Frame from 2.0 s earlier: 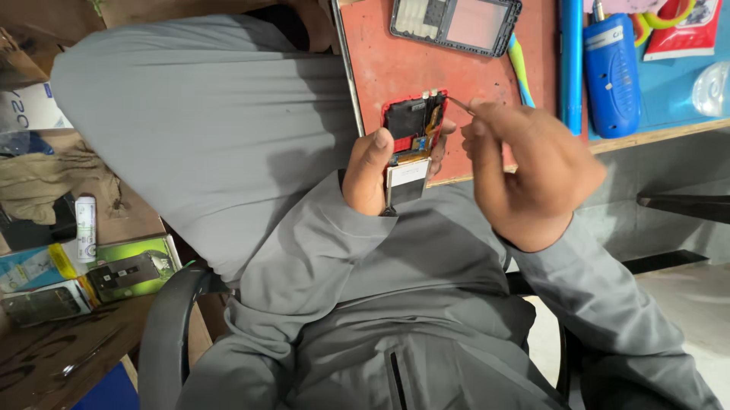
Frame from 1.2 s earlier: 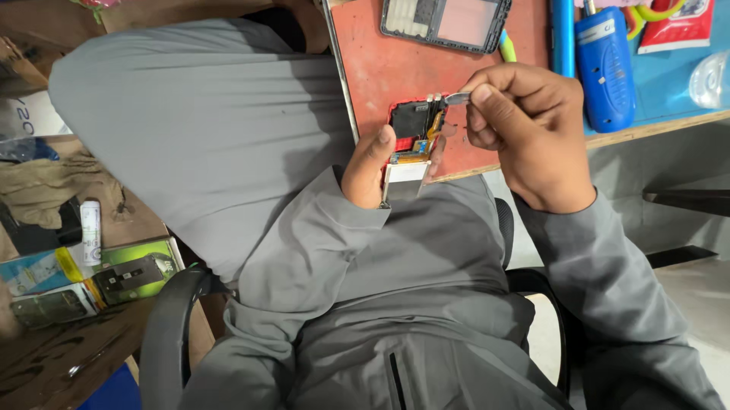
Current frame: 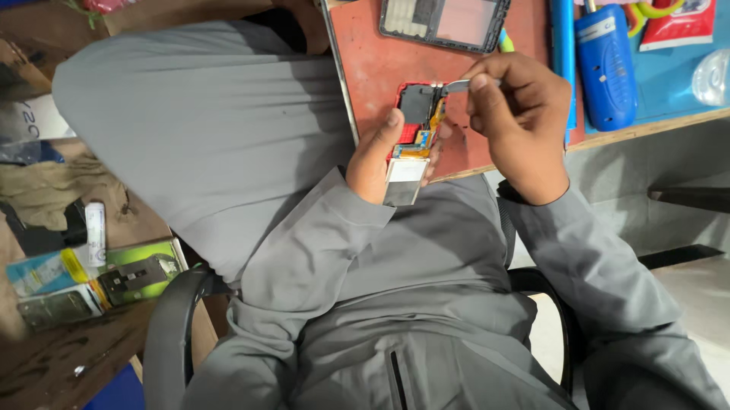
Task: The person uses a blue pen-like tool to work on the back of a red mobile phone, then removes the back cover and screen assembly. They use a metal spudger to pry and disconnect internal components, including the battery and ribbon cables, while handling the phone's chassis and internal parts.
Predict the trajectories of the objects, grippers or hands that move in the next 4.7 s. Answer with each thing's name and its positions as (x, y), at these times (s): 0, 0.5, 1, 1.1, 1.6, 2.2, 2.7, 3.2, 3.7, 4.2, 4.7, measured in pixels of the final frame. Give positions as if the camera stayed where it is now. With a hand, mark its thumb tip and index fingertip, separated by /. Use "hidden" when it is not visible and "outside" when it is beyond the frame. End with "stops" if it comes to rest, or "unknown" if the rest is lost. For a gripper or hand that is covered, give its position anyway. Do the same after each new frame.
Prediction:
opened red mobile phone: (414, 137) (409, 126) (432, 131) (443, 120) (463, 108) (449, 104) (427, 122) (433, 157) (439, 168) (439, 167) (431, 150)
metal scalpel blade: (461, 85) (474, 76) stops
left hand: (389, 110)/(440, 131) (392, 123)/(433, 124) (450, 160)/(415, 109) (465, 162)/(420, 102) (486, 138)/(438, 100) (449, 125)/(438, 103) (432, 134)/(439, 95) (429, 187)/(457, 140) (434, 198)/(456, 152) (428, 188)/(460, 153) (415, 168)/(452, 128)
right hand: (481, 78)/(471, 85) (463, 103)/(455, 70) (448, 147)/(453, 88) (457, 133)/(462, 86) (477, 112)/(481, 71) (466, 112)/(472, 91) (461, 136)/(465, 105) (453, 187)/(487, 148) (441, 186)/(485, 145) (434, 170)/(485, 147) (431, 169)/(498, 168)

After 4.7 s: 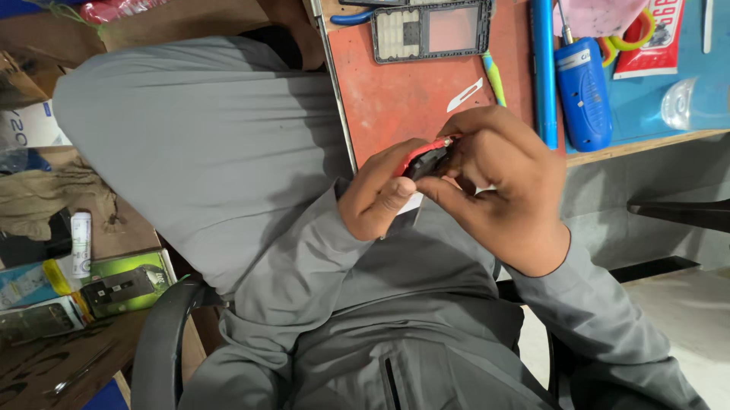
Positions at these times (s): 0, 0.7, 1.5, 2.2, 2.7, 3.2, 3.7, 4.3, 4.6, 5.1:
opened red mobile phone: (422, 166) (428, 174) (427, 172) (415, 162) (419, 157) (421, 155) (429, 151) (431, 150) (431, 150) (431, 144)
left hand: (407, 185)/(442, 144) (412, 189)/(451, 169) (411, 186)/(450, 157) (400, 178)/(439, 145) (405, 186)/(438, 139) (393, 184)/(441, 135) (396, 186)/(445, 121) (395, 180)/(446, 132) (401, 186)/(441, 133) (412, 194)/(436, 134)
right hand: (423, 184)/(486, 185) (422, 190)/(464, 155) (420, 182)/(476, 163) (421, 173)/(423, 149) (424, 174)/(430, 150) (409, 176)/(460, 117) (410, 175)/(455, 124) (419, 177)/(467, 123) (432, 181)/(467, 118) (449, 172)/(467, 109)

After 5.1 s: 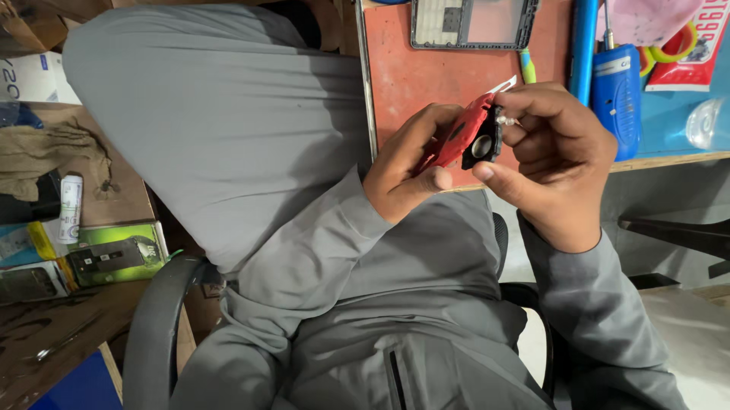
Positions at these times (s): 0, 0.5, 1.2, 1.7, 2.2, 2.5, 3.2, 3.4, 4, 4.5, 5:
opened red mobile phone: (467, 134) (460, 137) (466, 140) (461, 152) (463, 147) stops
left hand: (447, 184)/(468, 125) (444, 151)/(478, 140) (431, 161)/(482, 127) (428, 157)/(480, 139) (428, 142)/(483, 141) (427, 138)/(480, 145) (432, 141)/(478, 153) (429, 150)/(478, 142) (429, 147)/(480, 152) (427, 147)/(478, 152) (432, 153)/(476, 144)
right hand: (482, 165)/(509, 101) (473, 127)/(509, 114) (469, 162)/(509, 124) (513, 166)/(516, 150) (507, 147)/(514, 135) (506, 144)/(517, 134) (509, 137)/(517, 127) (509, 140)/(517, 131) (514, 143)/(512, 137) (514, 138)/(511, 143) (512, 138)/(518, 125)

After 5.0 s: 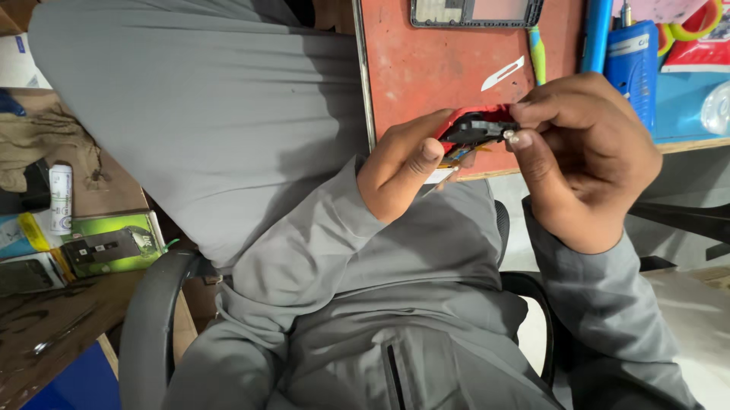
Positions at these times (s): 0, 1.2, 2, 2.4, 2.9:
opened red mobile phone: (468, 133) (464, 127) (461, 121) stops
left hand: (434, 143)/(480, 134) (463, 149)/(484, 121) (456, 148)/(480, 142) stops
right hand: (519, 127)/(526, 113) (527, 119)/(532, 111) (524, 107)/(524, 106) (533, 105)/(532, 108) (533, 111)/(539, 115)

